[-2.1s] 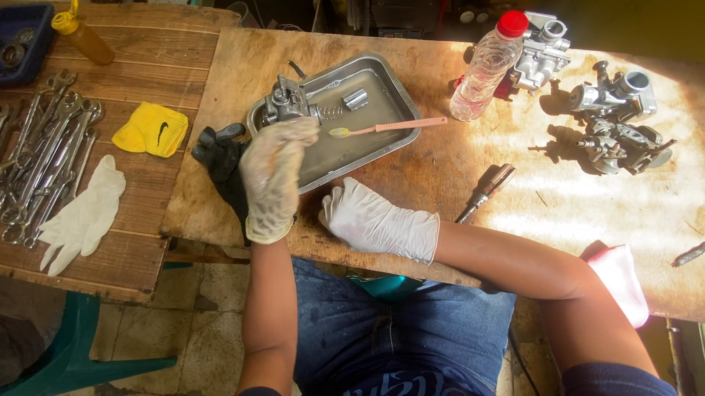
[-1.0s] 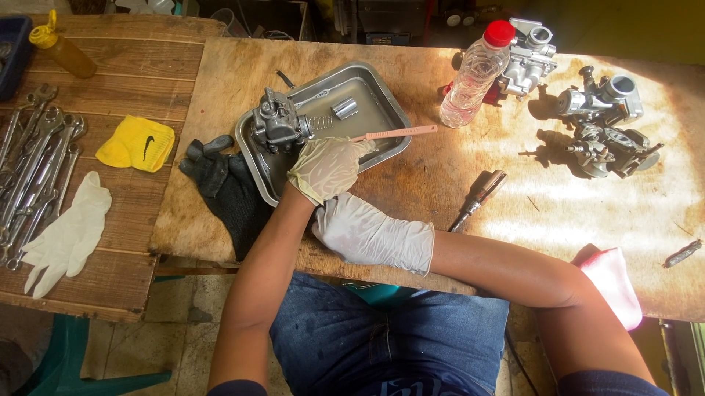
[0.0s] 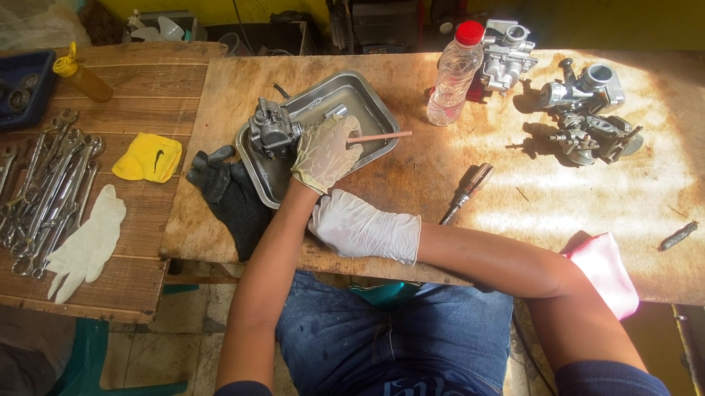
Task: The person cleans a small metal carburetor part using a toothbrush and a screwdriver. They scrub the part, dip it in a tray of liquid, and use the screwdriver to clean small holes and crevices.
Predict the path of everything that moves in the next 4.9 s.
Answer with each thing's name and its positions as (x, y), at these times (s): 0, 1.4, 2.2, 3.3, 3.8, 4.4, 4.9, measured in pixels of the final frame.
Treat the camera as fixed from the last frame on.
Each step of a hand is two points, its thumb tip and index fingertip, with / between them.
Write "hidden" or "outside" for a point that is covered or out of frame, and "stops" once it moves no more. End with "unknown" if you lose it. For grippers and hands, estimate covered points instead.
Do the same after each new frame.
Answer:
pink toothbrush: (368, 137) (357, 104) stops
thin bent metal wire: hidden hidden hidden hidden (348, 172) (345, 164) (344, 151)
left hand: (361, 149)/(358, 133) (353, 149)/(353, 147) (359, 147)/(345, 148) (362, 145)/(350, 139) (338, 146)/(336, 150) (336, 147)/(327, 146) (341, 160)/(331, 142)
right hand: (325, 235)/(325, 223) (325, 236)/(327, 224) (324, 237)/(326, 226) (325, 236)/(327, 224) (343, 219)/(364, 213) (342, 182)/(348, 179) (353, 175)/(354, 183)

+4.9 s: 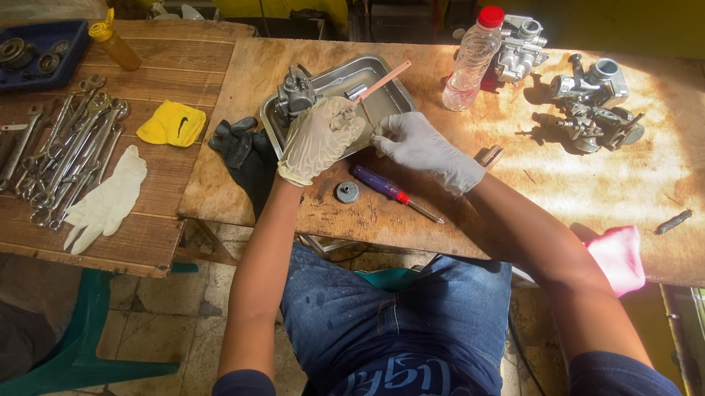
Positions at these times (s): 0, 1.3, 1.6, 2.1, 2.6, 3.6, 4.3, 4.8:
thin bent metal wire: (367, 118) (368, 147) (383, 157) hidden hidden hidden hidden (389, 189)
left hand: (365, 124)/(356, 109) (355, 173)/(353, 157) (360, 186)/(357, 169) (359, 209)/(349, 177) (369, 210)/(352, 178) (352, 192)/(338, 171) (368, 205)/(343, 173) (361, 206)/(350, 180)
right hand: (373, 142)/(373, 150) (388, 167)/(384, 163) (379, 174)/(384, 172) (363, 187)/(366, 185) (363, 195)/(362, 191) (368, 201)/(369, 201) (393, 187)/(398, 186) (442, 179)/(428, 174)

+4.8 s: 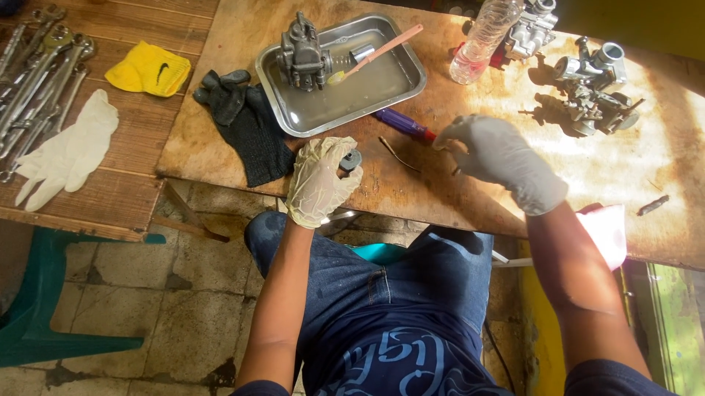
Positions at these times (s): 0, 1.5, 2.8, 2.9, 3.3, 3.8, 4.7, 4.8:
purple-handled screwdriver: (416, 130) (417, 126) (422, 146) (420, 146) (423, 142) (415, 136) (364, 185) (366, 183)
left hand: (363, 174)/(353, 146) (363, 175)/(351, 146) (362, 176)/(351, 146) (362, 175)/(350, 146) (363, 174)/(351, 146) (362, 172)/(348, 138) (383, 195)/(374, 155) (376, 183)/(370, 163)
right hand: (453, 149)/(437, 143) (425, 136)/(425, 117) (446, 152)/(462, 141) (461, 147)/(470, 140) (465, 144)/(470, 134) (434, 144)/(433, 129) (362, 174)/(366, 161) (360, 178)/(362, 162)

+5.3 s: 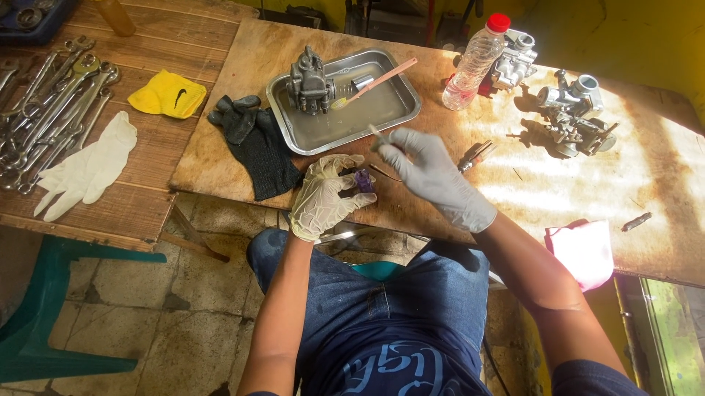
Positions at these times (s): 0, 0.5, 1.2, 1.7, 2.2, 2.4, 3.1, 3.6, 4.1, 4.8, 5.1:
purple-handled screwdriver: (369, 165) (375, 151) (365, 172) (367, 175) (396, 151) (409, 164) (437, 129) (441, 134) (452, 122) (419, 124) (418, 121)
left hand: (373, 190)/(369, 170) (345, 217)/(343, 199) (376, 198)/(373, 171) (380, 195)/(371, 176) (378, 207)/(360, 143) (374, 202)/(354, 144) (376, 201)/(355, 156) (371, 178)/(351, 148) (377, 200)/(359, 158) stops
right hand: (375, 147)/(376, 154) (362, 129)/(349, 130) (359, 164)/(356, 160) (362, 166)/(361, 170) (387, 164)/(405, 111) (407, 160)/(401, 152) (437, 145)/(422, 131) (418, 152)/(423, 150) (429, 150)/(429, 145) (386, 145)/(389, 145) (383, 140)/(386, 140)

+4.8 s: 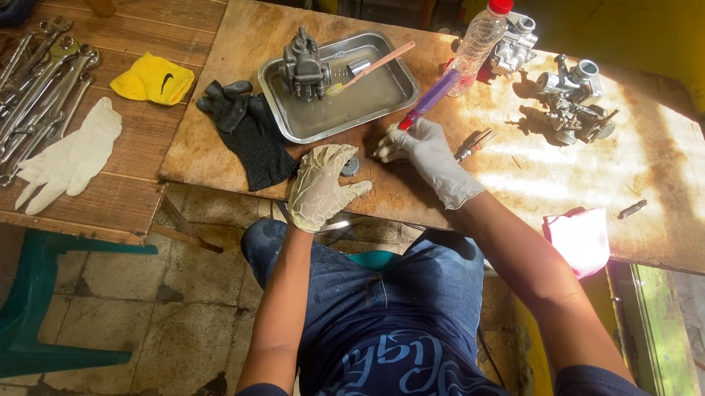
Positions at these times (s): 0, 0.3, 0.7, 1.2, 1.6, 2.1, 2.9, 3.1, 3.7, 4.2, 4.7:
purple-handled screwdriver: (419, 110) (418, 107) (405, 116) (389, 115) (388, 115) (409, 125) (412, 205) (411, 212) (407, 204) (421, 124) (422, 127)
small round gray carburetor cap: (349, 166) (349, 166) (349, 166) (349, 166) (348, 167) (348, 167) (361, 161) stops
left hand: (375, 186)/(351, 148) (372, 184)/(351, 148) (365, 170)/(343, 142) (369, 176)/(342, 139) (371, 182)/(343, 140) (376, 188)/(345, 139) (376, 170)/(363, 138) (381, 167)/(370, 135) (382, 170)/(370, 145) stops
right hand: (384, 132)/(387, 132) (382, 127)/(385, 127) (369, 137)/(372, 138) (356, 141)/(360, 143) (357, 143)/(359, 146) (368, 143)/(373, 145) (389, 187)/(381, 181) (391, 191)/(382, 186) (383, 186)/(373, 177) (384, 143)/(388, 138) (384, 147)/(389, 140)

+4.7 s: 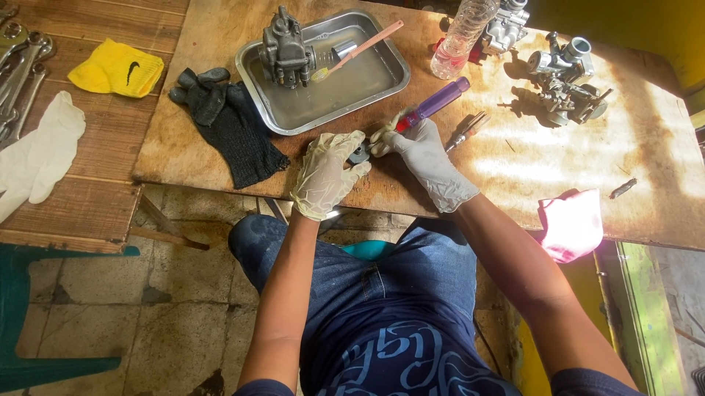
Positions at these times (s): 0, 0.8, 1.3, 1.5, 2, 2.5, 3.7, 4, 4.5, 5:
purple-handled screwdriver: (419, 114) (420, 117) (414, 121) (415, 122) (417, 122) (420, 126) (418, 125) (416, 128) (417, 124) (413, 128)
left hand: (372, 165)/(364, 136) (379, 159)/(367, 144) (384, 152)/(368, 153) (387, 151)/(369, 152) (376, 163)/(365, 137) stops
right hand: (379, 137)/(384, 130) (376, 141)/(380, 136) (367, 148)/(373, 141) (374, 144)/(377, 140) (372, 143)/(377, 138) (375, 147)/(380, 141) (369, 147)/(376, 143) (369, 147)/(376, 142) (370, 144)/(376, 139) (364, 154)/(372, 145)

